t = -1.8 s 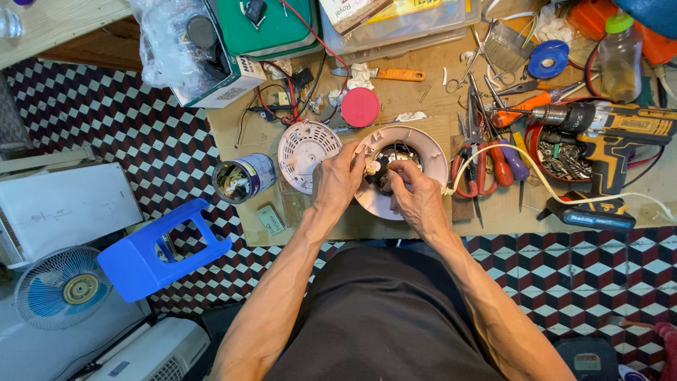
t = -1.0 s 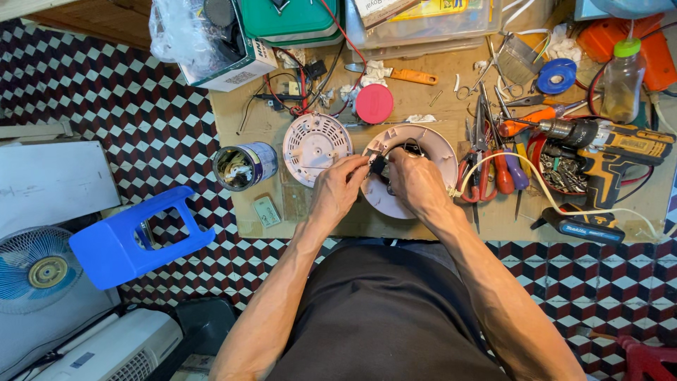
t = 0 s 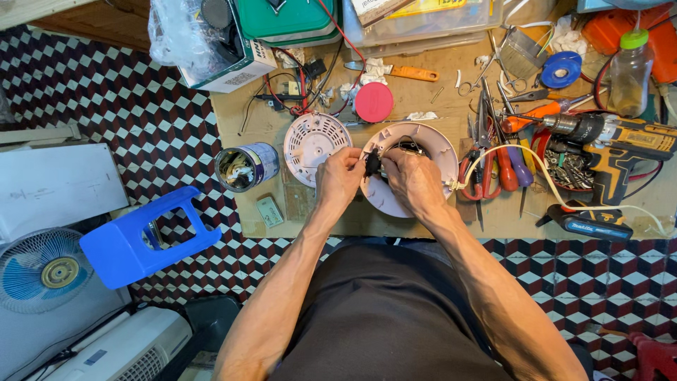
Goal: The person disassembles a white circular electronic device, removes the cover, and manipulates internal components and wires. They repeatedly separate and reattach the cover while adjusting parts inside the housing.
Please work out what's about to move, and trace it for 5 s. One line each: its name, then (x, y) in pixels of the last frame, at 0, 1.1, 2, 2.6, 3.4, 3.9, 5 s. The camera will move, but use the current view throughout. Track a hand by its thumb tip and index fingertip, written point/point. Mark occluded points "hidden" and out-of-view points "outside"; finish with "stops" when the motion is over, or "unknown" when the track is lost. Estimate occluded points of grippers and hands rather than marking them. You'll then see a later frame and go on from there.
left hand: (362, 161)/(361, 155) (360, 157)/(367, 146) (367, 161)/(370, 153) (365, 157)/(373, 151) (378, 147)/(370, 150) (369, 149)/(357, 149) (362, 158)/(364, 152)
right hand: (385, 160)/(386, 162) (386, 170)/(378, 156) (380, 182)/(378, 154) (381, 181)/(378, 154) (386, 184)/(394, 157) (381, 201)/(373, 172) (467, 151)/(475, 137)

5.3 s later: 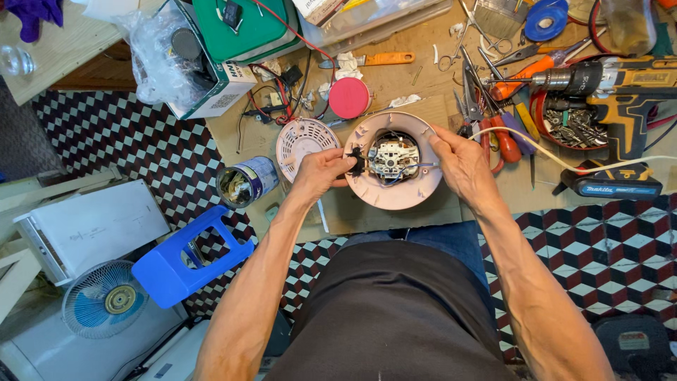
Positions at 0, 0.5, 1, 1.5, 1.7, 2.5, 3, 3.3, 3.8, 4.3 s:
round pinkish-white appliance housing with cord: (394, 160) (392, 159) (392, 161) (391, 182) stops
round vented plastic cover: (308, 151) (308, 151) (308, 151) (308, 151) (312, 164) (292, 171) (379, 211) (410, 211) (425, 207) (431, 196)
left hand: (351, 160)/(354, 153) (353, 159)/(358, 157) (351, 161)/(358, 159) (326, 188)/(321, 180) (297, 199)/(289, 199) (265, 219)/(267, 211) (308, 257)/(315, 235) (343, 248)/(349, 227) (354, 236)/(360, 217) (351, 218)/(361, 207)
right hand: (435, 139)/(429, 128) (431, 140)/(422, 131) (436, 147)/(427, 133) (429, 180)/(444, 145) (497, 225)/(523, 200) (434, 257)/(438, 233) (405, 233)/(399, 185) (460, 235)/(449, 192) (481, 215)/(467, 184) (482, 189)/(476, 173)

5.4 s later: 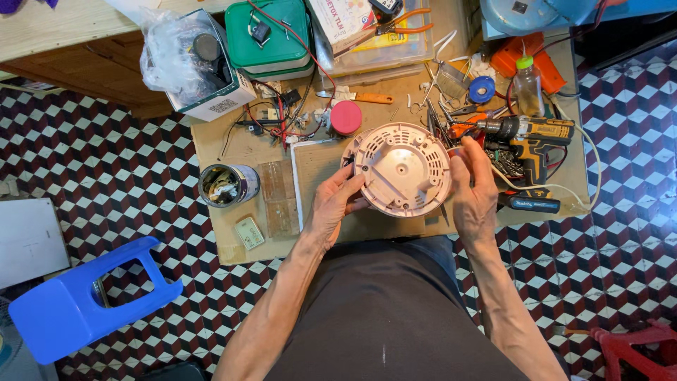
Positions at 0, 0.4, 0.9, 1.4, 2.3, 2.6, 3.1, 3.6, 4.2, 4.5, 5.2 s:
round pinkish-white appliance housing with cord: (383, 169) (383, 169) (383, 169) (383, 169) (376, 176) (378, 172) (375, 170) (374, 169) stops
round vented plastic cover: (402, 169) (404, 159) (405, 154) (395, 156) (378, 173) (381, 170) (380, 167) (380, 164) (379, 163) (379, 158) (383, 158)
left hand: (359, 177)/(368, 166) (354, 166)/(364, 152) (355, 172)/(360, 144) (326, 162)/(353, 141) (339, 174)/(336, 161) (345, 168)/(340, 158) (341, 166)/(333, 156) (343, 163)/(335, 155) (342, 161)/(335, 153) (346, 150)/(338, 138) (346, 149)/(339, 138)
right hand: (457, 163)/(457, 148) (455, 172)/(450, 160) (476, 142)/(451, 140) (451, 155)/(449, 137) (421, 188)/(416, 182) (419, 185)/(419, 179) (417, 180)/(419, 176) (419, 176)/(419, 173) (417, 175)/(417, 174) (408, 180)/(408, 181) (426, 173)/(428, 172)

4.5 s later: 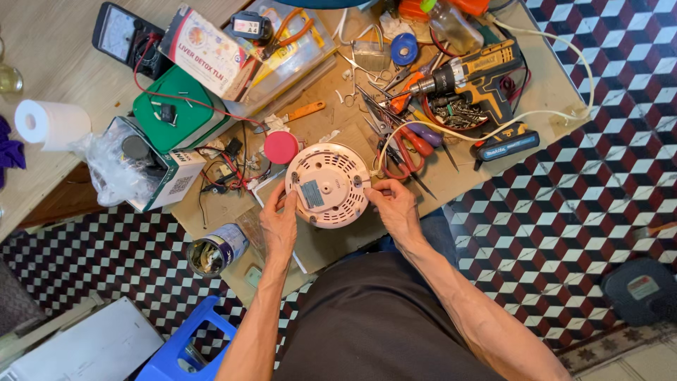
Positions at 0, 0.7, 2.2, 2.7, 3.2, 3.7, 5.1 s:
round pinkish-white appliance housing with cord: (329, 188) (328, 191) (329, 193) (326, 195) (335, 178) (327, 184) (348, 186)
round vented plastic cover: (328, 185) (328, 187) (328, 191) (327, 193) (336, 177) (327, 185) (345, 186)
left hand: (292, 193)/(285, 181) (293, 190)/(287, 179) (293, 196)/(289, 186) (292, 200)/(282, 190) (347, 191)/(312, 139) (297, 161)/(296, 152) (313, 187)/(309, 169)
right hand: (368, 192)/(371, 190) (376, 184)/(379, 180) (365, 193)/(362, 190) (365, 186)/(362, 192) (364, 176)/(362, 177) (362, 184)/(355, 189) (374, 182)/(372, 180)

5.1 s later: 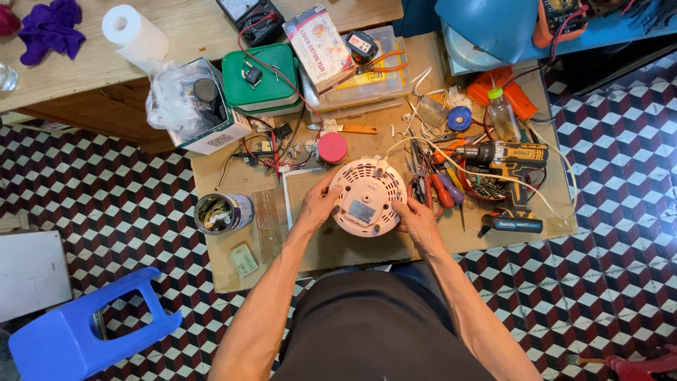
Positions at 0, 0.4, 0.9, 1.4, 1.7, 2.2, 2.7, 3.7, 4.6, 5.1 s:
round pinkish-white appliance housing with cord: (368, 199) (367, 199) (369, 197) (365, 187) (363, 185) (367, 185) (368, 176) stops
round vented plastic cover: (367, 197) (366, 197) (368, 195) (368, 201) (367, 204) (366, 180) (366, 170) stops
left hand: (340, 187)/(339, 172) (356, 195)/(350, 185) (356, 199)/(345, 192) (358, 202)/(345, 187) (358, 207)/(343, 187) (356, 181)/(343, 170) (353, 165)/(345, 153) (345, 160)/(350, 175) (348, 172)/(352, 177) (352, 166)/(355, 166)
right hand: (395, 201)/(390, 202) (378, 199)/(383, 196) (381, 201)/(387, 194) (382, 210)/(389, 200) (383, 218)/(389, 202) (382, 192)/(388, 190) (380, 180)/(385, 187) (379, 167)/(382, 170) (378, 174)/(385, 175) (380, 176)/(385, 178)

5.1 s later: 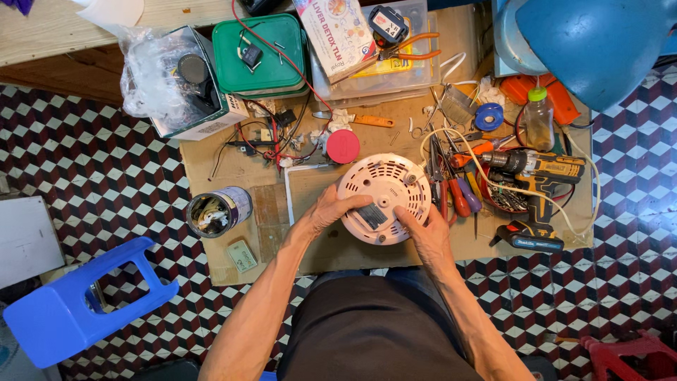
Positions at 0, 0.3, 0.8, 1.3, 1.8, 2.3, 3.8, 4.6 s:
round vented plastic cover: (384, 199) (384, 197) (382, 198) (385, 208) (384, 209) (385, 212) (318, 237) (318, 237)
left hand: (367, 199)/(368, 188) (367, 194)/(369, 184) (366, 200)/(343, 164) (354, 184)/(348, 166) (352, 179)/(351, 169) (354, 182)/(353, 170) (339, 198)/(350, 204) (328, 184)/(346, 179)
right hand: (399, 211)/(402, 205) (398, 210)/(402, 206) (410, 209)/(422, 187) (410, 215)/(415, 197) (434, 208)/(423, 195) (427, 171)/(418, 177) (425, 165)/(418, 177) (421, 163)/(415, 176)

